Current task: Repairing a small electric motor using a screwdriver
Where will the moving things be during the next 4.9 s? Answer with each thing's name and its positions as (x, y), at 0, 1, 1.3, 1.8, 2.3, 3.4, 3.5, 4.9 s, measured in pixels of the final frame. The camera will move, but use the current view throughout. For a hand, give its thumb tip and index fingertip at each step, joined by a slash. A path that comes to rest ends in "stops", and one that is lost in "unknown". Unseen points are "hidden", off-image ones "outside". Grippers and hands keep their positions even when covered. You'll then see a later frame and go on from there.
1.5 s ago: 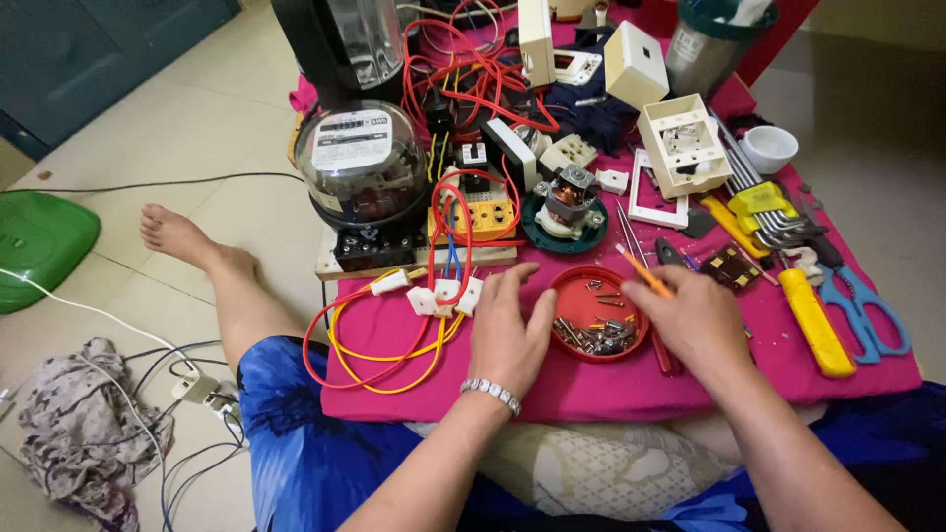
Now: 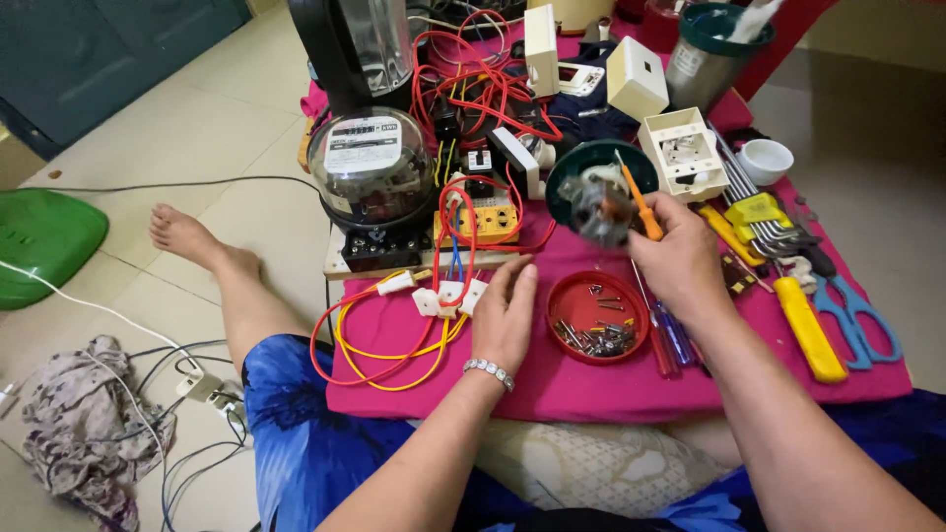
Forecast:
small electric motor with green base: (600, 199) (515, 280) (521, 285) stops
small orange screwdriver: (639, 198) (715, 262) (690, 270) (679, 281) stops
bunch of short colored wires: hidden (683, 273) (683, 273) hidden hidden hidden hidden (704, 291)
left hand: (529, 273)/(530, 261) (514, 278)/(496, 264) (521, 287)/(499, 270) (531, 281)/(492, 272) (532, 279)/(492, 271) (517, 293)/(500, 274) stops
right hand: (623, 240)/(623, 215) (730, 292)/(732, 271) (700, 282)/(711, 254) (647, 347)/(649, 307) (616, 273)/(616, 272) (743, 305)/(749, 287) (735, 311)/(751, 304) (729, 323)/(729, 326)

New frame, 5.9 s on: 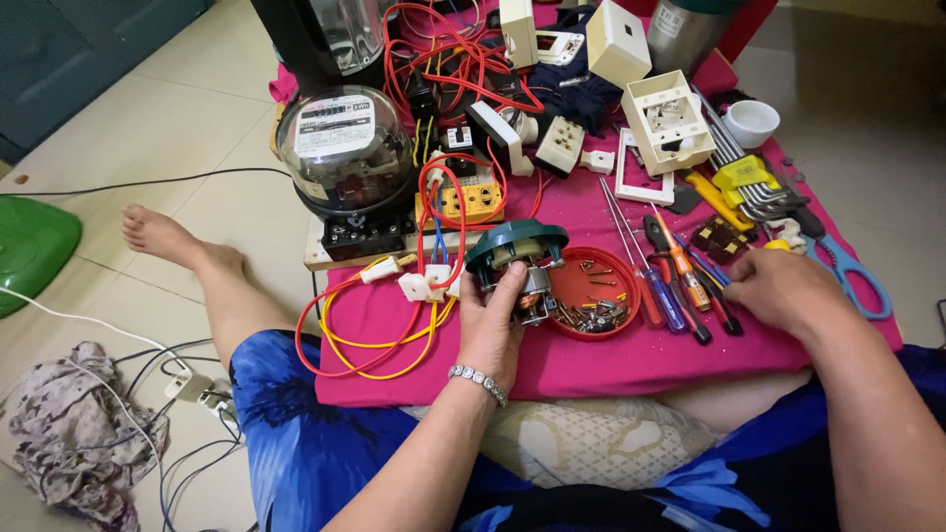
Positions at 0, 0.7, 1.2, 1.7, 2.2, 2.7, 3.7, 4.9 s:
bunch of short colored wires: (708, 267) (735, 250) (748, 253) (746, 263) (744, 260) (745, 263) (737, 252) (770, 277)
right hand: (731, 295)/(740, 290) (750, 285)/(763, 287) (757, 285)/(771, 285) (775, 253)/(777, 246) (745, 247)/(760, 257) (764, 247)/(783, 254) (736, 278)/(760, 282) (620, 299)/(643, 302)

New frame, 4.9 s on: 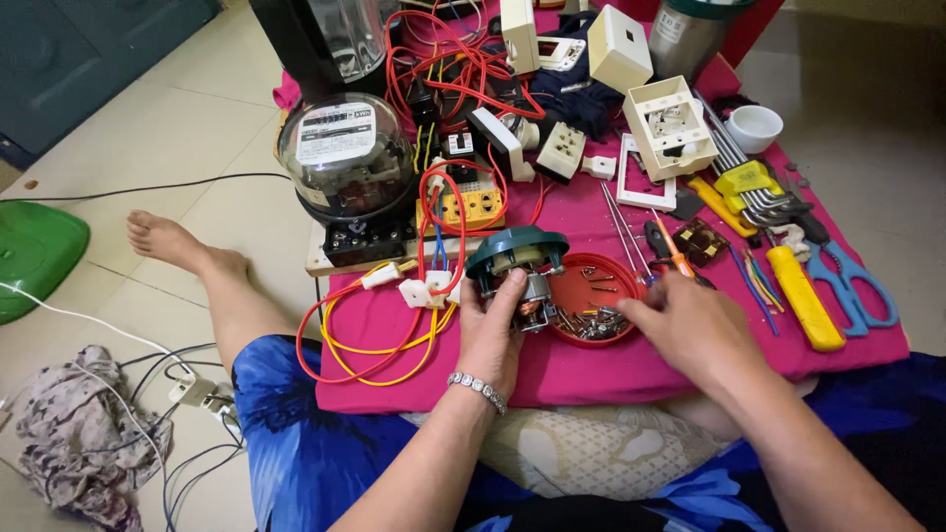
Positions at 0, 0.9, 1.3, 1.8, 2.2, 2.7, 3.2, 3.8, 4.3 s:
small electric motor with green base: (520, 275) (512, 275) (513, 277) (513, 284) (511, 285) (515, 279) (542, 218) (537, 224) (536, 226)
long red-handled screwdriver: (634, 269) (634, 269) (634, 269) (643, 274) (659, 266) (695, 304) (672, 317) (651, 322) (649, 323)
left hand: (524, 269)/(491, 259) (506, 258)/(462, 264) (522, 256)/(471, 263) (524, 270)/(467, 263) (515, 284)/(476, 264) (512, 281)/(484, 266) (560, 221)/(493, 207) (557, 221)/(484, 219) (555, 222)/(487, 210)
right hand: (621, 307)/(645, 310) (647, 302)/(657, 301) (677, 312)/(668, 297) (644, 314)/(657, 284) (691, 287)/(682, 277) (708, 313)/(680, 285) (676, 361)/(655, 322) (676, 351)/(653, 335) (676, 349)/(650, 336)

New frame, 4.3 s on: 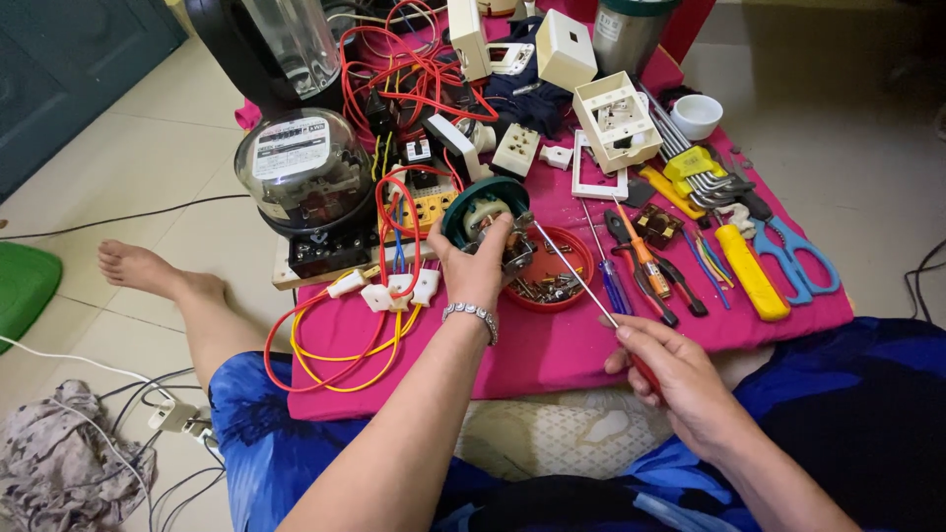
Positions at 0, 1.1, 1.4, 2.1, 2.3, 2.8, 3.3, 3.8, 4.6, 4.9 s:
right hand: (629, 332)/(607, 323) (628, 327)/(603, 322) (635, 324)/(596, 318) (610, 343)/(612, 319) (634, 328)/(604, 328) (611, 346)/(607, 308) (621, 354)/(613, 310) (615, 350)/(607, 316) (637, 338)/(606, 347) (619, 361)/(616, 334)

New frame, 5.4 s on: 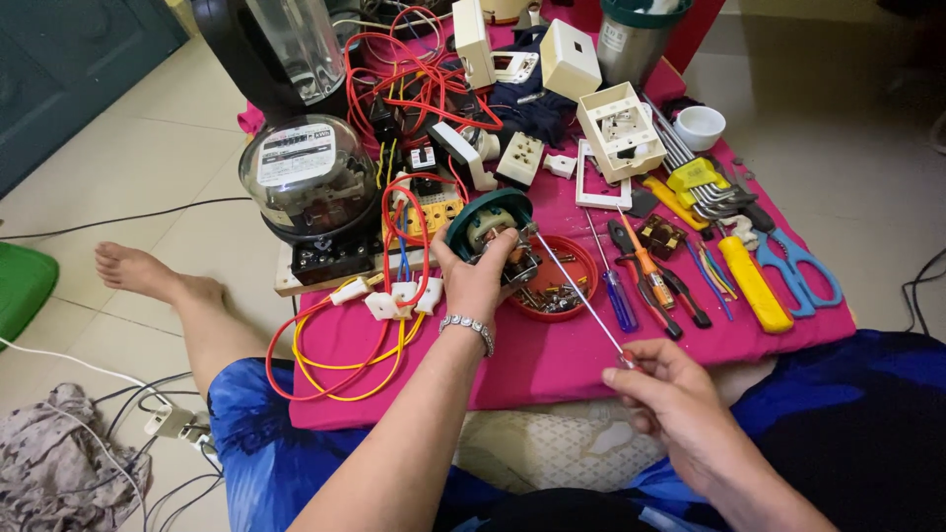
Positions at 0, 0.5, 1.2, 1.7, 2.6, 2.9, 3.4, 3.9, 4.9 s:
right hand: (611, 375)/(616, 359) (610, 363)/(593, 353) (615, 372)/(576, 331) (635, 362)/(615, 334) (636, 372)/(629, 345) (633, 367)/(615, 363) (632, 374)/(623, 358) (644, 362)/(622, 354) (657, 352)/(616, 364)

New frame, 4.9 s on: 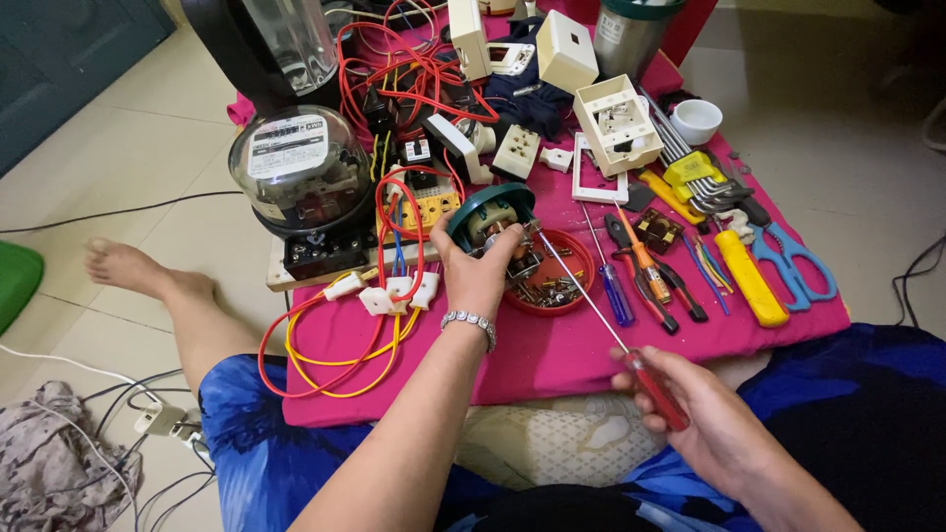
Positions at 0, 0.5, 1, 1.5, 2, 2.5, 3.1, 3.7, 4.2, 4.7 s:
right hand: (657, 347)/(616, 360) (644, 357)/(613, 367) (634, 362)/(615, 352) (634, 373)/(623, 345) (650, 362)/(633, 341) (644, 363)/(623, 344) (633, 368)/(619, 341) (643, 363)/(626, 345) (645, 355)/(624, 336) (642, 357)/(625, 333)

